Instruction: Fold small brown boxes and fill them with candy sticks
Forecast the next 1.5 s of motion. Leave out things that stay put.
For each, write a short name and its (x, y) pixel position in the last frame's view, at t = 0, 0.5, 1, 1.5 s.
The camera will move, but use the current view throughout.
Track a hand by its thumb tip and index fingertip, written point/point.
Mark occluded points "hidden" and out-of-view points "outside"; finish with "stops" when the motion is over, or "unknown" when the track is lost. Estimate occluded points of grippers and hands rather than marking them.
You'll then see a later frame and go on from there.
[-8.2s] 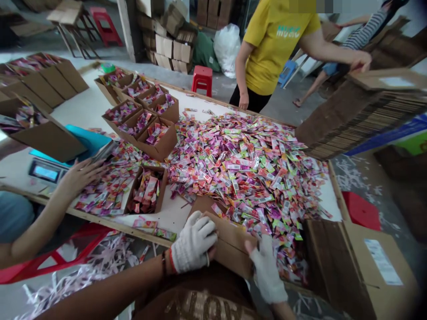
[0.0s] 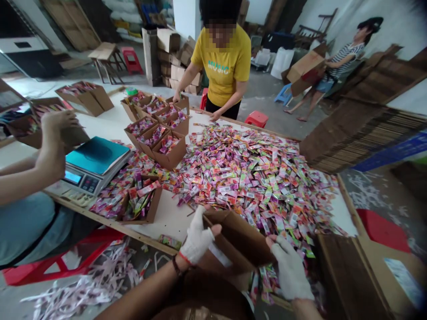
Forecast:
small brown cardboard box: (234, 244) (229, 244) (230, 259) (229, 253)
left hand: (218, 227)/(210, 207) (218, 262)/(206, 260) (215, 256)/(222, 253) (224, 268)/(229, 242)
right hand: (267, 240)/(267, 239) (261, 261)/(257, 251) (253, 262)/(259, 249) (241, 253)/(251, 234)

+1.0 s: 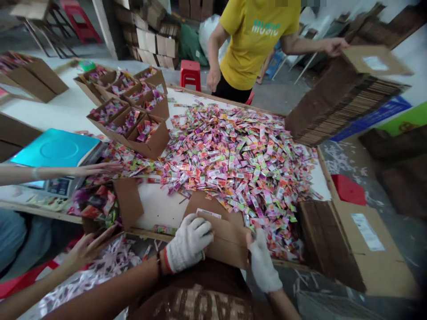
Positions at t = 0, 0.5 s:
left hand: (209, 241)/(216, 236) (219, 249)/(222, 224)
right hand: (245, 238)/(249, 225) (233, 232)/(241, 213)

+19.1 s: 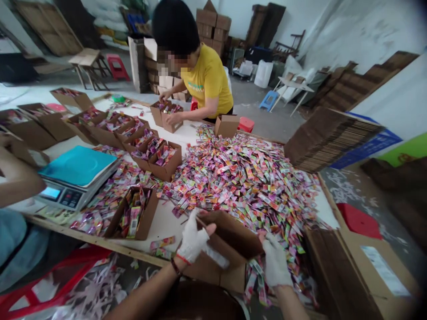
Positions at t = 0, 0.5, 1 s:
small brown cardboard box: (228, 240) (222, 250) (223, 267)
left hand: (215, 226)/(206, 214) (205, 267)/(201, 277) (210, 255)/(221, 240)
right hand: (260, 236)/(257, 235) (264, 256)/(256, 244) (245, 274)/(263, 255)

